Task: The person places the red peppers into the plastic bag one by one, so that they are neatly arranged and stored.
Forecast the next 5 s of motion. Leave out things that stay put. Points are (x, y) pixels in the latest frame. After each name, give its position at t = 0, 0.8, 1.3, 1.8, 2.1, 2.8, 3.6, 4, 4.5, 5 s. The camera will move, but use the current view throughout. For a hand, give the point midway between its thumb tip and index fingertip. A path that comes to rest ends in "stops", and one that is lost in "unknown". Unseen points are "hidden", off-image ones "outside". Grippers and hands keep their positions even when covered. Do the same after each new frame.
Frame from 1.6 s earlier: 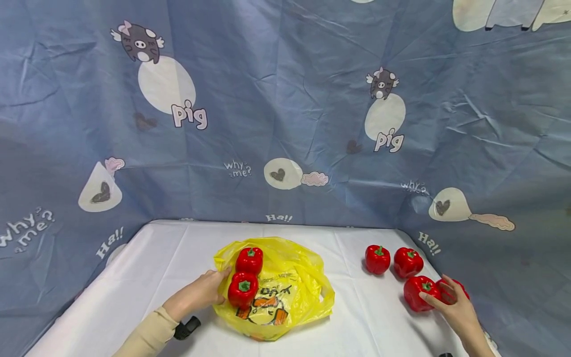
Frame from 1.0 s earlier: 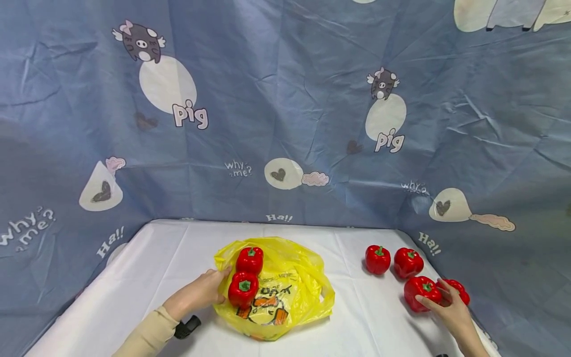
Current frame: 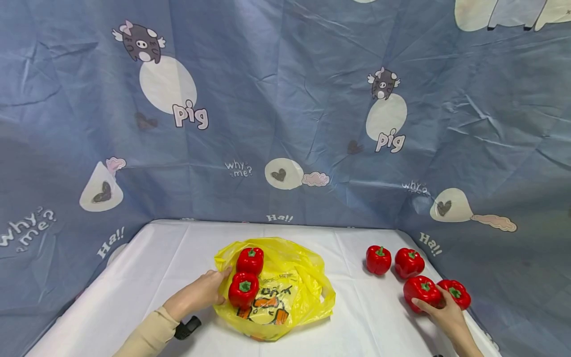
red bell pepper: (422, 294) (420, 292) (410, 286) (393, 279) (381, 274) (357, 268) (328, 265) (314, 267) (302, 271) (289, 273)
right hand: (421, 292) (419, 291) (406, 283) (389, 277) (377, 274) (354, 267) (322, 266) (308, 268) (297, 271) (284, 273)

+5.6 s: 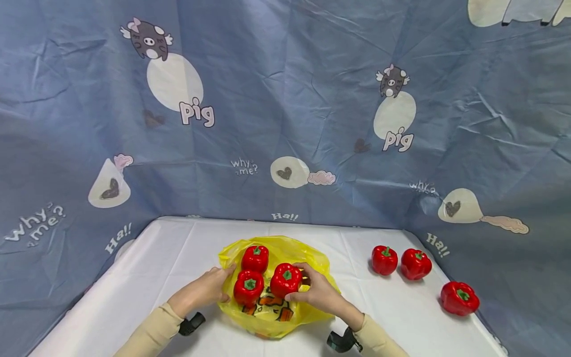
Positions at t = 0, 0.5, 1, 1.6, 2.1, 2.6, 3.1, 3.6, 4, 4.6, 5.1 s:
red bell pepper: (286, 281) (278, 293) (273, 303) stops
right hand: (282, 281) (274, 293) (267, 302) (266, 304) (273, 301) (286, 291) (309, 280) (336, 270) (351, 264) (364, 258) (374, 251)

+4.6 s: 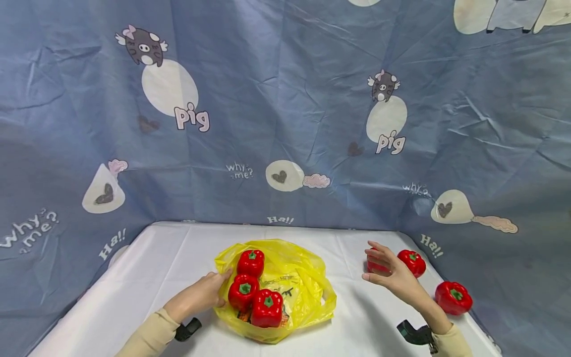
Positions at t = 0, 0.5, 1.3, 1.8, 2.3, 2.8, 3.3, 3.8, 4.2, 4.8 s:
right hand: (359, 259) (369, 252) (380, 246) (379, 249) (376, 253) stops

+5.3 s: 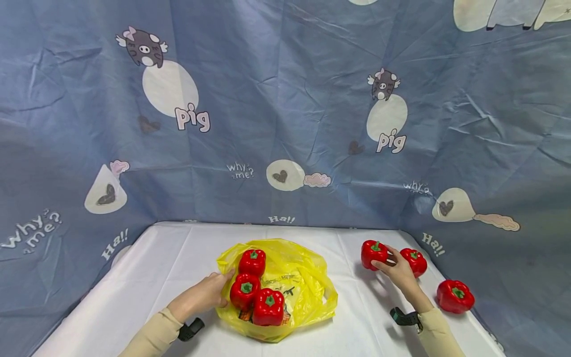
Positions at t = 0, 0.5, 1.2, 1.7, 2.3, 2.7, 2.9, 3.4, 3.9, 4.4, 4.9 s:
red bell pepper: (375, 255) (370, 254) (361, 253) (350, 253) (338, 253) (323, 253) (318, 253) (296, 261) (284, 270) (279, 275) (276, 277)
right hand: (373, 254) (368, 253) (359, 251) (348, 250) (334, 251) (320, 252) (314, 252) (293, 259) (280, 268) (276, 272) (274, 276)

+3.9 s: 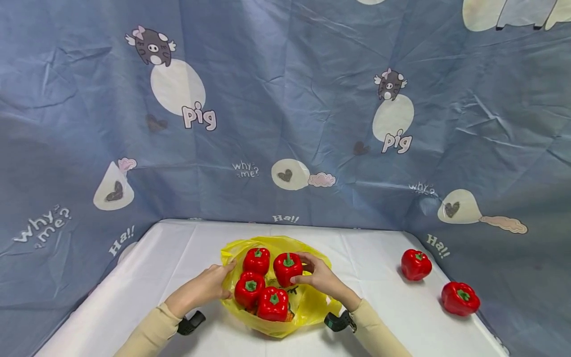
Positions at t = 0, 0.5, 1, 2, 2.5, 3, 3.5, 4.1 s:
red bell pepper: (288, 269) (284, 273) (281, 276) stops
right hand: (285, 267) (281, 271) (278, 275) (278, 279) (287, 273) (300, 267) (314, 261) (335, 261)

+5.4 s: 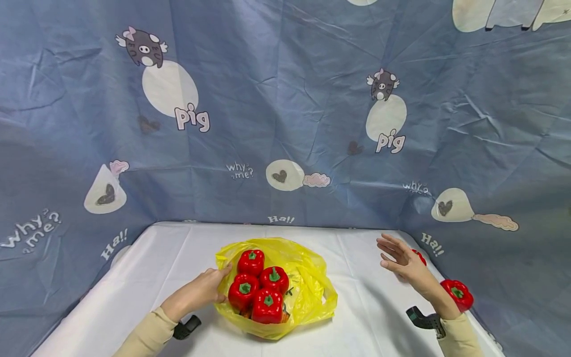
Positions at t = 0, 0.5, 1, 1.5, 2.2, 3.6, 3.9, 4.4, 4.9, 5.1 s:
red bell pepper: (417, 260) (417, 260) (417, 260) (417, 260) (417, 260) (408, 263) (409, 264) (406, 259) stops
right hand: (376, 249) (399, 242) (411, 241) (419, 241) (413, 248) (401, 261) (402, 262) (399, 258) (398, 256) unknown

